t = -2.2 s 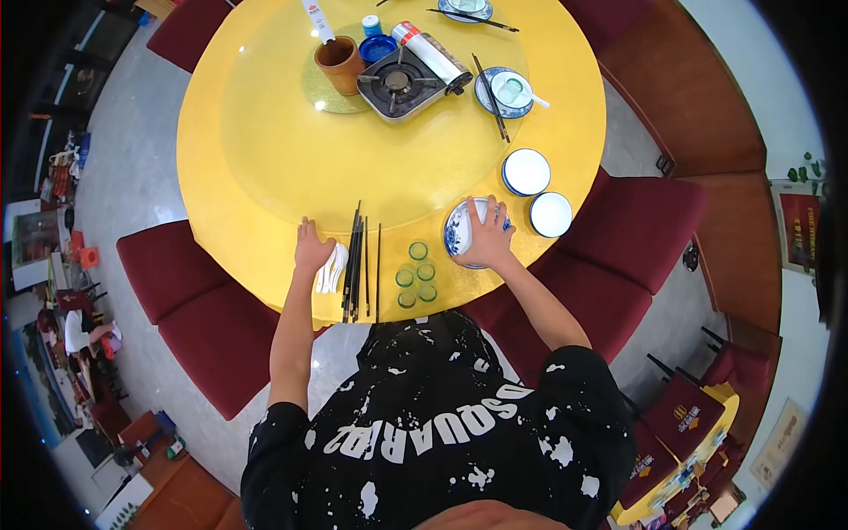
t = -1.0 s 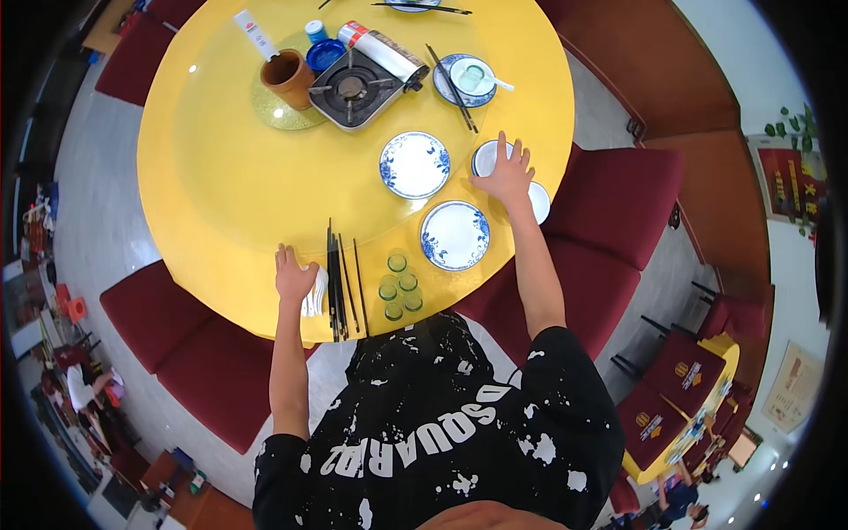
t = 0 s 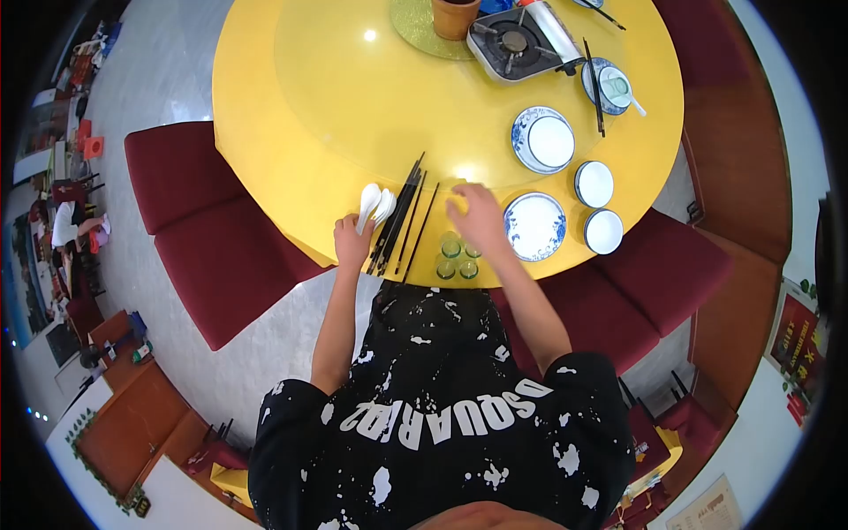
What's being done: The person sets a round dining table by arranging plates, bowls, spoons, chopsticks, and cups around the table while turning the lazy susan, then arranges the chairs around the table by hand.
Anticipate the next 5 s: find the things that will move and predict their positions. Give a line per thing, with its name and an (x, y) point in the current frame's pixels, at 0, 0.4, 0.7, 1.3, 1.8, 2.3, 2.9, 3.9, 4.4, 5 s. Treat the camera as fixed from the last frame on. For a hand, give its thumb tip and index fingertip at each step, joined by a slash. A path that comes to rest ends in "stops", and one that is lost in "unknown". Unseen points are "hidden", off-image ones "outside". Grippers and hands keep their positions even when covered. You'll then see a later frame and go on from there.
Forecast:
small green glass cup: (456, 223) (474, 222) (529, 189) (558, 143) stops
white ceramic spoon: (368, 203) (368, 202) (356, 206) (505, 137) (536, 143) stops
pair of black chopsticks: (416, 228) (416, 228) (416, 228) (416, 228) (418, 225) (421, 222) (426, 221) (507, 158) (527, 144) (532, 136)
left hand: (372, 223)/(355, 216) (369, 220)/(360, 221) (353, 226)/(345, 226) (495, 155)/(482, 149) (535, 145)/(522, 140) (416, 257)/(401, 247) (410, 260)/(403, 257) (502, 187)/(498, 202) (520, 176)/(511, 190) (529, 167)/(518, 179)
right hand: (448, 211)/(457, 189) (467, 227)/(482, 209) (515, 191)/(533, 177) (566, 167)/(580, 161) (505, 244)/(510, 234) (428, 215)/(436, 214) (427, 231)/(430, 230) (495, 221)/(491, 219) (519, 195)/(509, 194) (523, 186)/(523, 181)

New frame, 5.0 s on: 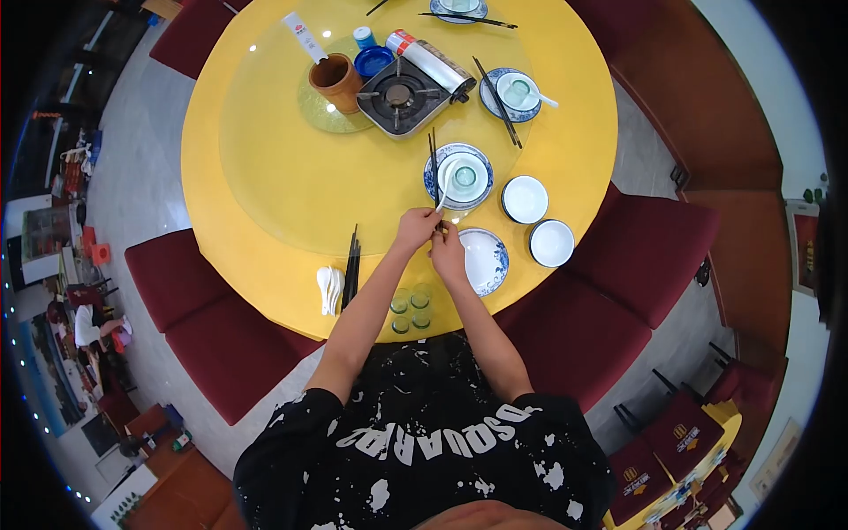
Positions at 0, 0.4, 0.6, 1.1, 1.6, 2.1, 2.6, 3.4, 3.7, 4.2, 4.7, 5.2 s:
blue-and-white plate: (458, 176) (458, 176) (458, 176) (458, 176) (458, 176) (458, 176) (465, 170) (488, 125) (492, 106) (499, 57) (503, 57) (505, 91)
small white bowl with blue rim: (462, 178) (462, 178) (462, 178) (462, 178) (462, 178) (462, 178) (471, 169) (495, 124) (499, 103) (504, 51) (510, 51) (514, 87)
small green glass cup: (465, 176) (465, 176) (465, 176) (465, 176) (465, 176) (465, 176) (474, 169) (498, 123) (503, 100) (507, 48) (512, 49) (516, 85)
white ceramic spoon: (447, 187) (447, 187) (447, 187) (447, 187) (447, 187) (447, 187) (457, 182) (486, 135) (497, 117) (502, 112) (507, 106) (512, 100)
pair of black chopsticks: (435, 180) (435, 180) (435, 180) (435, 178) (438, 178) (438, 183) (446, 182) (477, 144) (486, 126) (499, 74) (503, 73) (500, 108)
left hand: (441, 211)/(436, 225) (445, 210)/(438, 219) (438, 213)/(438, 220) (437, 216)/(438, 220) (438, 215)/(439, 219) (328, 229)/(306, 211) (344, 247)/(318, 224) (332, 264)/(315, 240) (361, 269)/(344, 244) (393, 270)/(383, 238) (390, 271)/(382, 236) (351, 258)/(333, 235)
right hand: (437, 231)/(439, 225) (438, 231)/(445, 218) (437, 230)/(443, 218) (443, 227)/(446, 217) (450, 228)/(454, 215) (479, 278)/(480, 267) (461, 300)/(461, 292) (458, 313)/(459, 304) (462, 318)/(463, 310) (452, 302)/(491, 256) (452, 302)/(481, 246) (453, 300)/(479, 243)

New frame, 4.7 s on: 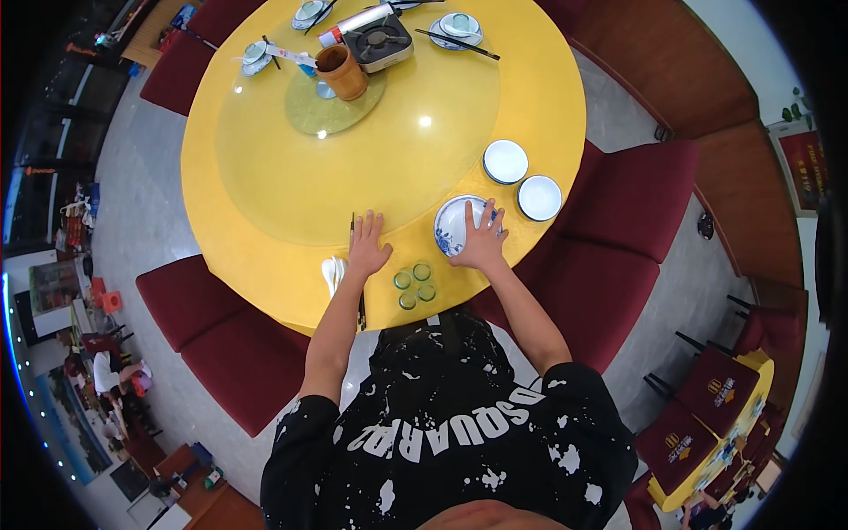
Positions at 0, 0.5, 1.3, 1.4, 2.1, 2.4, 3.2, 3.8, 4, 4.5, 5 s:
blue-and-white plate: (456, 32) (468, 61) (456, 37) stops
small white bowl with blue rim: (460, 25) (474, 55) (461, 31) stops
small green glass cup: (461, 23) (475, 52) (463, 28) stops
white ceramic spoon: (470, 70) (474, 65) (466, 39) stops
pair of black chopsticks: (457, 44) (466, 74) (457, 49) stops
blue-and-white plate: (468, 228) (469, 227) (430, 149) (429, 145) (451, 102) stops
small white bowl with blue rim: (505, 162) (505, 162) (505, 162) (505, 162) (505, 154) (430, 138) (442, 102) stops
small green glass cup: (421, 272) (421, 272) (421, 272) (421, 272) (421, 272) (421, 272) (422, 270) (422, 269) (431, 245) (454, 99) (456, 95)
white ceramic spoon: (329, 276) (329, 276) (329, 276) (329, 276) (329, 276) (329, 276) (327, 269) (331, 271) (330, 270) (326, 261) (427, 104)
left hand: (390, 246)/(378, 214) (352, 240)/(332, 223) (335, 235)/(312, 222) (336, 235)/(313, 222) (335, 238)/(312, 222) (337, 238)/(313, 223) (318, 268)/(303, 260) (328, 286)/(320, 285) (328, 286)/(319, 284) (317, 277)/(315, 274) (431, 112)/(439, 112)
right hand: (453, 262)/(471, 203) (453, 259)/(469, 201) (408, 171)/(433, 122) (406, 165)/(431, 117) (482, 165)/(503, 127) (416, 160)/(422, 116) (357, 269)/(366, 262) (414, 266)/(422, 250) (420, 249)/(424, 235) (445, 97)/(452, 85) (434, 117)/(439, 115)

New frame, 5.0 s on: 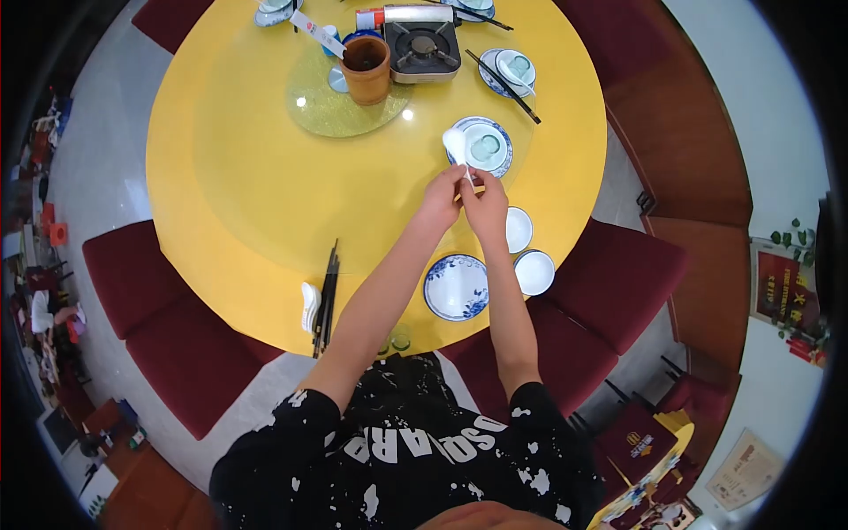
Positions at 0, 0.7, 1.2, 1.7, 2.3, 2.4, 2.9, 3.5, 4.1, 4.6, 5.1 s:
white ceramic spoon: (457, 150) (475, 156) stops
pair of black chopsticks: (325, 299) (326, 299) (328, 298) (328, 300) (330, 291) (327, 295) (305, 333) (456, 162) stops
left hand: (462, 166)/(470, 168) (335, 283)/(330, 276) (321, 342)/(309, 344) (316, 344)/(309, 341) (319, 330)/(313, 328) (320, 340)/(314, 342) (298, 391)/(304, 392) (355, 315)/(356, 303) (347, 328)/(346, 319) stops
right hand: (468, 180)/(471, 175) (476, 175)/(491, 167) (361, 302)/(361, 295) (345, 327)/(344, 320) (329, 338)/(331, 329) (325, 339)/(328, 333) (297, 370)/(296, 376) (454, 201)/(459, 207) (462, 189)/(459, 193) (488, 184)/(477, 183) (499, 172)/(482, 174)

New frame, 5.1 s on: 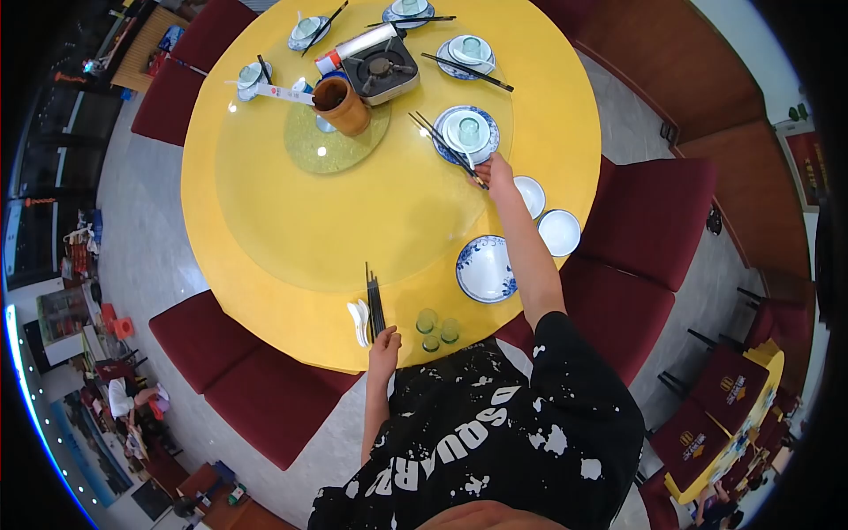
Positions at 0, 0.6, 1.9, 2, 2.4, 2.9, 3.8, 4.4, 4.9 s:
blue-and-white plate: (465, 57) (465, 57) (463, 51) (462, 50) (452, 39) stops
small white bowl with blue rim: (469, 50) (469, 50) (466, 45) (463, 44) (455, 34) stops
small green glass cup: (472, 48) (472, 48) (468, 42) (465, 41) (455, 31) stops
white ceramic spoon: (474, 60) (474, 60) (471, 56) (469, 55) (461, 44) stops
pair of black chopsticks: (468, 72) (468, 72) (459, 69) (457, 68) (453, 57) stops
blue-and-white plate: (465, 135) (465, 135) (464, 131) (464, 128) (467, 112) stops
small white bowl with blue rim: (466, 131) (466, 131) (465, 127) (466, 125) (470, 109) stops
small green glass cup: (469, 129) (469, 129) (467, 124) (468, 122) (472, 105) stops
white ceramic spoon: (462, 144) (462, 144) (462, 142) (462, 138) (469, 122) stops
pair of black chopsticks: (450, 151) (434, 159) (442, 153) (443, 149) (453, 132) stops
blue-and-white plate: (488, 269) (488, 269) (488, 269) (488, 269) (485, 268) (485, 268) (432, 218) (435, 199) (435, 199)
small white bowl with blue rim: (525, 197) (525, 197) (525, 197) (525, 197) (525, 197) (525, 197) (525, 197) (520, 196) (426, 204)
left hand: (397, 335)/(396, 330) (355, 345)/(345, 346) (319, 305)/(303, 280) (322, 308)/(306, 282) (348, 304)/(329, 283) (419, 290)/(418, 271) (406, 222)/(407, 223) (386, 255)/(382, 246) (367, 343)/(352, 346)
right hand: (490, 151)/(476, 158) (458, 239)/(453, 232) (429, 327)/(439, 308) (455, 310)/(472, 291) (454, 292)/(491, 240) (496, 275)/(518, 256) (449, 218)/(467, 199) (505, 219)/(519, 176) (412, 230)/(416, 182)

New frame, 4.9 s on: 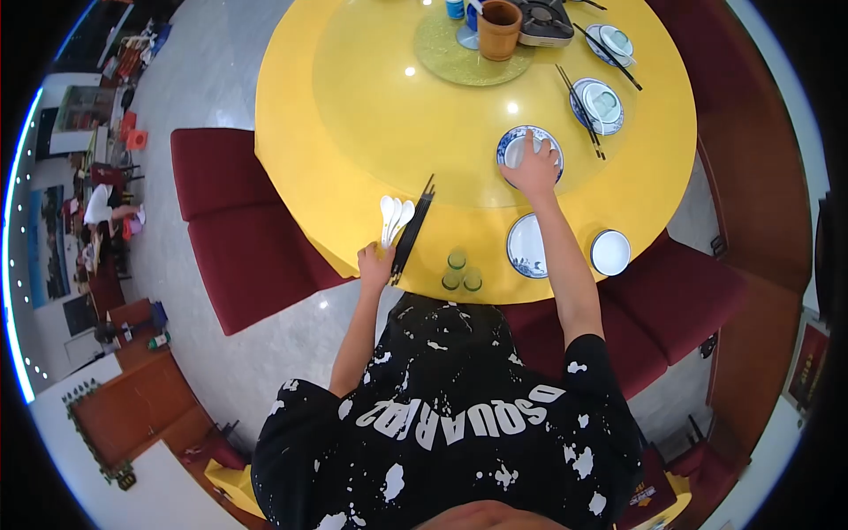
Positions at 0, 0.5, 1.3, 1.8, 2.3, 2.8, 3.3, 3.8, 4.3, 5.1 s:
small green glass cup: (456, 260) (457, 260) (536, 155) (546, 155) stops
white ceramic spoon: (387, 216) (384, 212) (513, 160) (531, 154) (524, 162) stops
pair of black chopsticks: (412, 232) (412, 232) (412, 232) (412, 232) (412, 232) (412, 232) (418, 223) (412, 228) (411, 236) (468, 237)
left hand: (390, 249)/(372, 244) (387, 228)/(381, 230) (505, 174)/(497, 172) (536, 174)/(527, 162) (395, 219)/(381, 210) (396, 238)/(380, 235) (407, 249)/(401, 245) (399, 250)/(392, 249) (392, 277)/(384, 278) (454, 273)/(462, 270)
right hand: (504, 168)/(532, 132) (443, 265)/(460, 255) (526, 151)/(549, 156) (558, 176)/(562, 175) (475, 276)/(484, 261) (450, 244)/(453, 234) (461, 250)/(463, 243) (474, 248)/(474, 243) (479, 247)/(476, 242) (463, 255)/(457, 261)

